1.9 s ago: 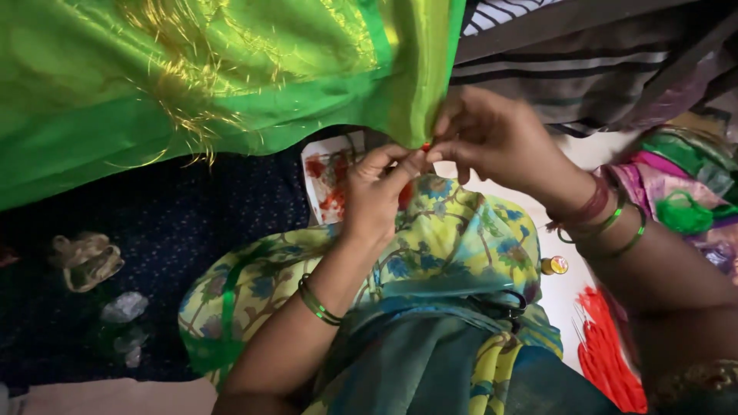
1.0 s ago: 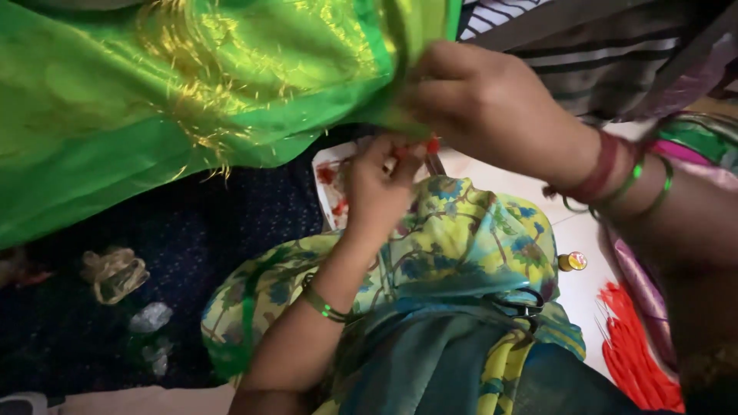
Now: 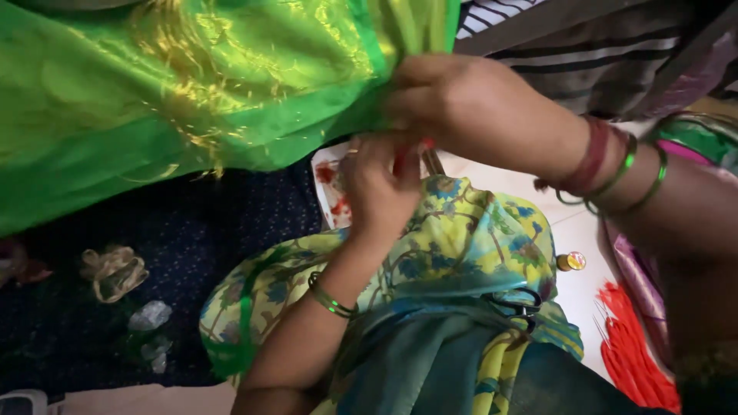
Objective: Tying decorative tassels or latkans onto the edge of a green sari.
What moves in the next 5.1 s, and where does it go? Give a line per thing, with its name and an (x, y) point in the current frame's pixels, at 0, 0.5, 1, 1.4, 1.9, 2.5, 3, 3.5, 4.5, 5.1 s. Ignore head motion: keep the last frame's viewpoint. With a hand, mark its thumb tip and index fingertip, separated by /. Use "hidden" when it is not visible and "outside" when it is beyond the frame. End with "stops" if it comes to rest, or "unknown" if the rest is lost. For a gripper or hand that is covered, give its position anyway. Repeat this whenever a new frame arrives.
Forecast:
green and gold sari: (225, 86) (240, 80) (239, 84) (244, 91) (255, 105) (244, 91) (245, 90) (248, 90) (248, 91) (259, 99)
red tassel thread bunch: (406, 156) (419, 142) (437, 168) (424, 140) (426, 153) (424, 192) (425, 161) (436, 174) (430, 161) (439, 165)
left hand: (418, 147)/(409, 139) (425, 143)/(413, 143) (423, 145)/(417, 143) (417, 147)/(408, 146) (418, 149)/(420, 138) (415, 149)/(411, 147) (418, 154)/(417, 151) (423, 159)/(419, 157) (417, 147)/(427, 124) (411, 138)/(417, 127)
right hand: (419, 128)/(404, 114) (437, 130)/(432, 135) (434, 134)/(427, 136) (427, 135)/(429, 141) (451, 142)/(439, 136) (438, 148)/(419, 130) (437, 156)/(434, 140) (443, 143)/(441, 135) (444, 150)/(448, 141) (451, 139)/(454, 133)

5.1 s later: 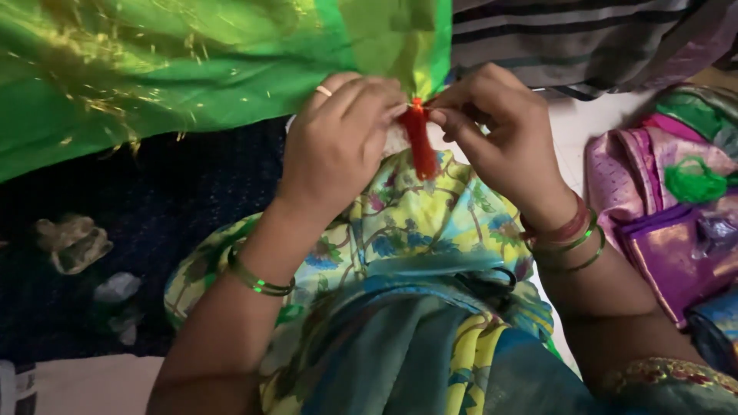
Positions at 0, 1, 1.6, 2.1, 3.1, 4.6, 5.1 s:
red tassel thread bunch: (421, 143) (413, 142) (419, 150) (400, 139) (404, 131) (413, 146) (420, 147)
left hand: (390, 112)/(396, 99) (420, 107)/(404, 107) (413, 107)/(410, 104) (405, 110)/(404, 107) (398, 99)/(395, 98) (397, 97)/(389, 98) (428, 126)/(423, 117)
right hand: (436, 114)/(438, 107) (452, 125)/(438, 112) (445, 101)/(458, 38) (407, 141)/(437, 104) (419, 138)/(447, 93) (455, 115)/(458, 115) (454, 110)/(453, 107)

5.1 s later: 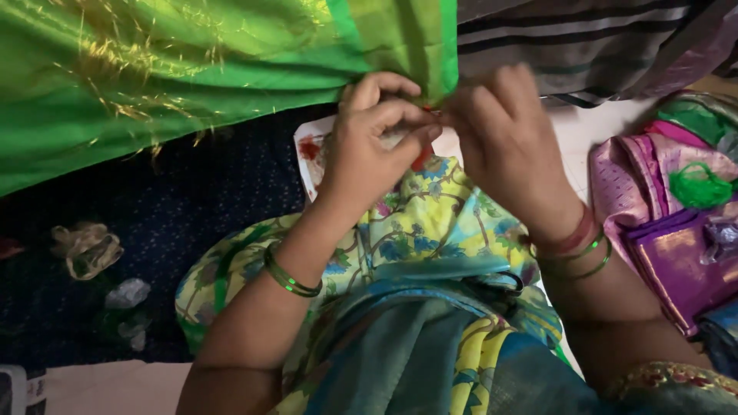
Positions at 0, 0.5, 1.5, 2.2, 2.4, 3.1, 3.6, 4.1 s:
green and gold sari: (219, 66) (219, 68) (213, 70) (218, 68) (221, 67) (221, 56) (219, 69) (213, 81)
red tassel thread bunch: (422, 150) (401, 157) (406, 163) (410, 168) (420, 120) (405, 133) (389, 138) (402, 142)
black-handled scissors: (487, 280) (487, 280) (487, 280) (487, 280) (487, 280) (475, 281) (505, 281) (474, 188)
left hand: (430, 129)/(425, 120) (403, 117)/(405, 116) (416, 133)/(414, 127) (415, 140)/(412, 136) (421, 140)/(420, 137) (402, 93)/(396, 94) (396, 103)/(393, 104) (377, 107)/(373, 111)
right hand: (455, 113)/(455, 110) (425, 118)/(414, 104) (432, 140)/(437, 121) (442, 151)/(443, 147) (441, 191)/(439, 188) (503, 315)/(497, 276) (544, 319)/(520, 297) (523, 249)/(522, 242)

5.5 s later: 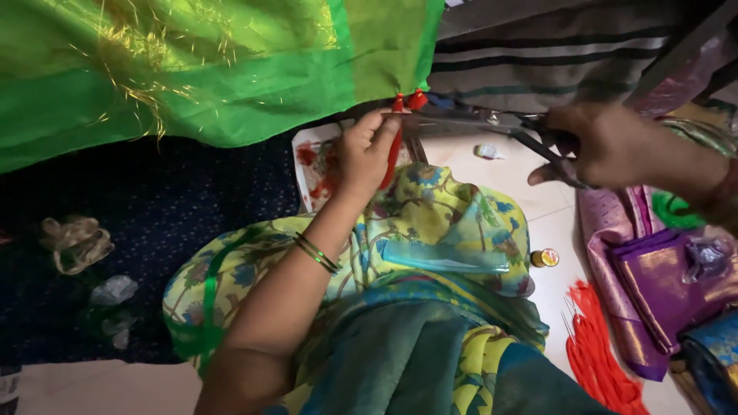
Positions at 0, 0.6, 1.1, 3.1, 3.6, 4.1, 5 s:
green and gold sari: (213, 69) (209, 74) (231, 63) (231, 63) (231, 63) (231, 63) (237, 80)
red tassel thread bunch: (392, 153) (393, 155) (374, 164) (410, 182) (420, 199) (553, 147) (445, 183)
black-handled scissors: (494, 119) (471, 119) (467, 270) (464, 285) stops
left hand: (395, 118)/(404, 114) (395, 121)/(405, 125) (372, 158)/(381, 160) unknown
right hand: (532, 186)/(544, 137) (511, 177)/(532, 142) (510, 286)/(503, 281) (433, 182)/(434, 172) (445, 185)/(441, 175) (574, 123)/(572, 124) (465, 165)/(455, 164)

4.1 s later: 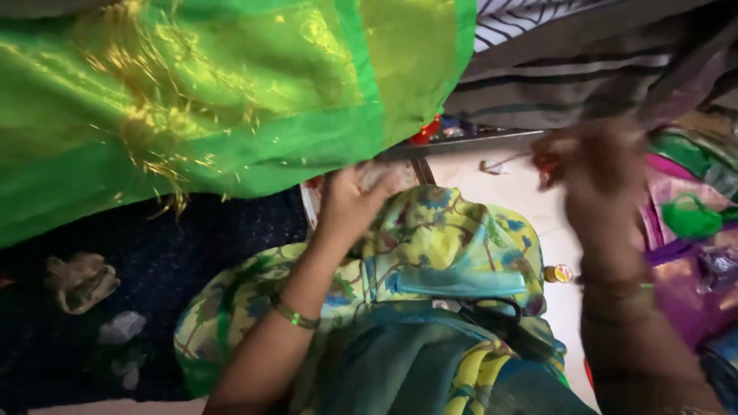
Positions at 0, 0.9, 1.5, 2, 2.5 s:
green and gold sari: (231, 98) (230, 120) (223, 121) (216, 122) (248, 129)
red tassel thread bunch: (545, 168) (439, 207) (429, 207) (402, 226) hidden
left hand: (393, 174)/(380, 161) (418, 197)/(415, 175) (415, 192)/(409, 163) (413, 156)/(409, 131) (400, 157)/(420, 171)
right hand: (564, 145)/(563, 146) (458, 189)/(448, 188) (447, 187)/(438, 185) (428, 204)/(409, 199) (431, 184)/(425, 167)

